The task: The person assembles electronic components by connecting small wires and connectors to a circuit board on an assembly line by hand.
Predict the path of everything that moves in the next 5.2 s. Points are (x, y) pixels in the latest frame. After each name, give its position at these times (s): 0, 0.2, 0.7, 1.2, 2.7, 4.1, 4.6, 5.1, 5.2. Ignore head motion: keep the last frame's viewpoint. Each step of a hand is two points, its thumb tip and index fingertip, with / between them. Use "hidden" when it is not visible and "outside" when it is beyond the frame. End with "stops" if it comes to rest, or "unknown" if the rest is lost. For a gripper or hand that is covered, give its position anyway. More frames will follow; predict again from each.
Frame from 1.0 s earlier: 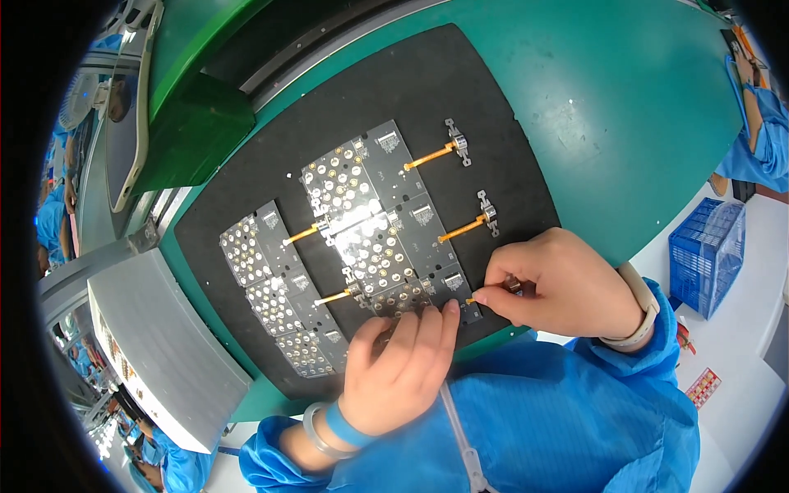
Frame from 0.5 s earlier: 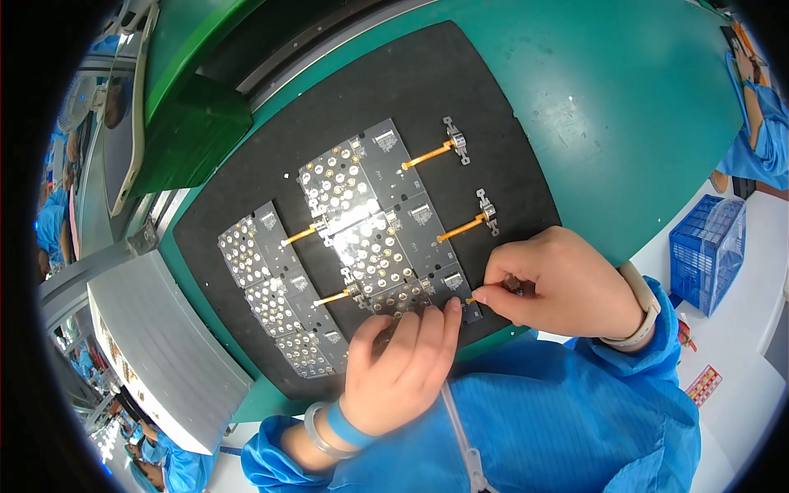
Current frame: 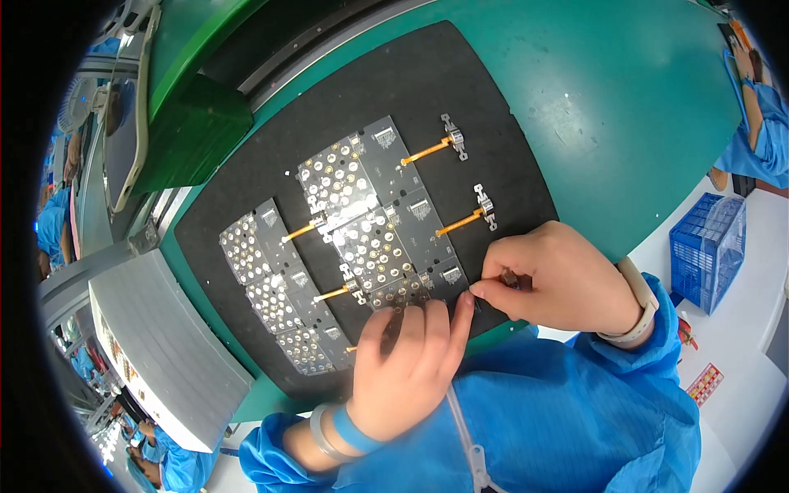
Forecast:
black mat with circuit boards: (361, 211) (361, 211) (406, 221) (667, 140) (687, 104) (687, 104) (687, 104) (706, 99) (706, 95)
orange flex cable with connector: (493, 283) (489, 278) (547, 280) (683, 219) hidden hidden hidden hidden hidden
left hand: (434, 344)/(457, 299) (384, 344)/(395, 300) (282, 321)/(264, 301) (335, 347)/(344, 345) (323, 329)/(323, 331) unknown
right hand: (482, 294)/(499, 287) (536, 251)/(539, 229) (593, 181)/(583, 189) (708, 224)/(694, 215) (508, 249)/(501, 247) (509, 323)/(502, 312) (537, 289)/(529, 286) (706, 189)/(699, 193) (705, 183)/(699, 183)

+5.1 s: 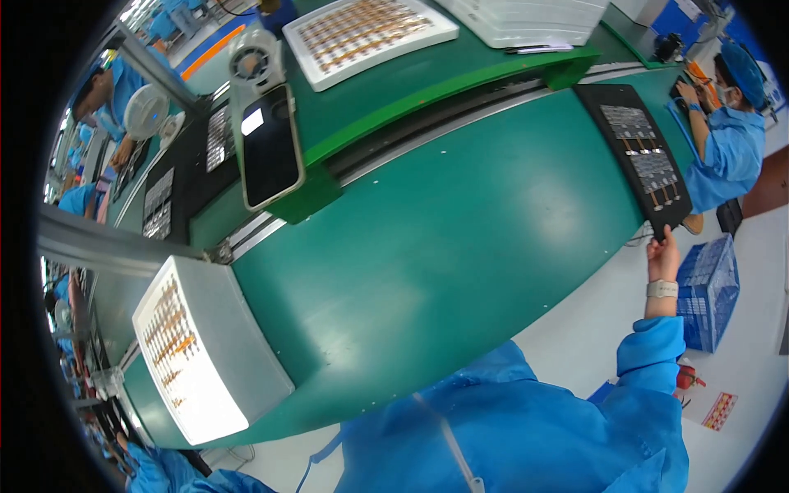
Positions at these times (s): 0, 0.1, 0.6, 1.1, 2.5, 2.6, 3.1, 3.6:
right hand: (665, 225)/(660, 231) (665, 221)/(661, 224) (664, 230)/(680, 225) (400, 323)/(412, 314) (360, 340)/(369, 350) (366, 339)/(370, 349) stops

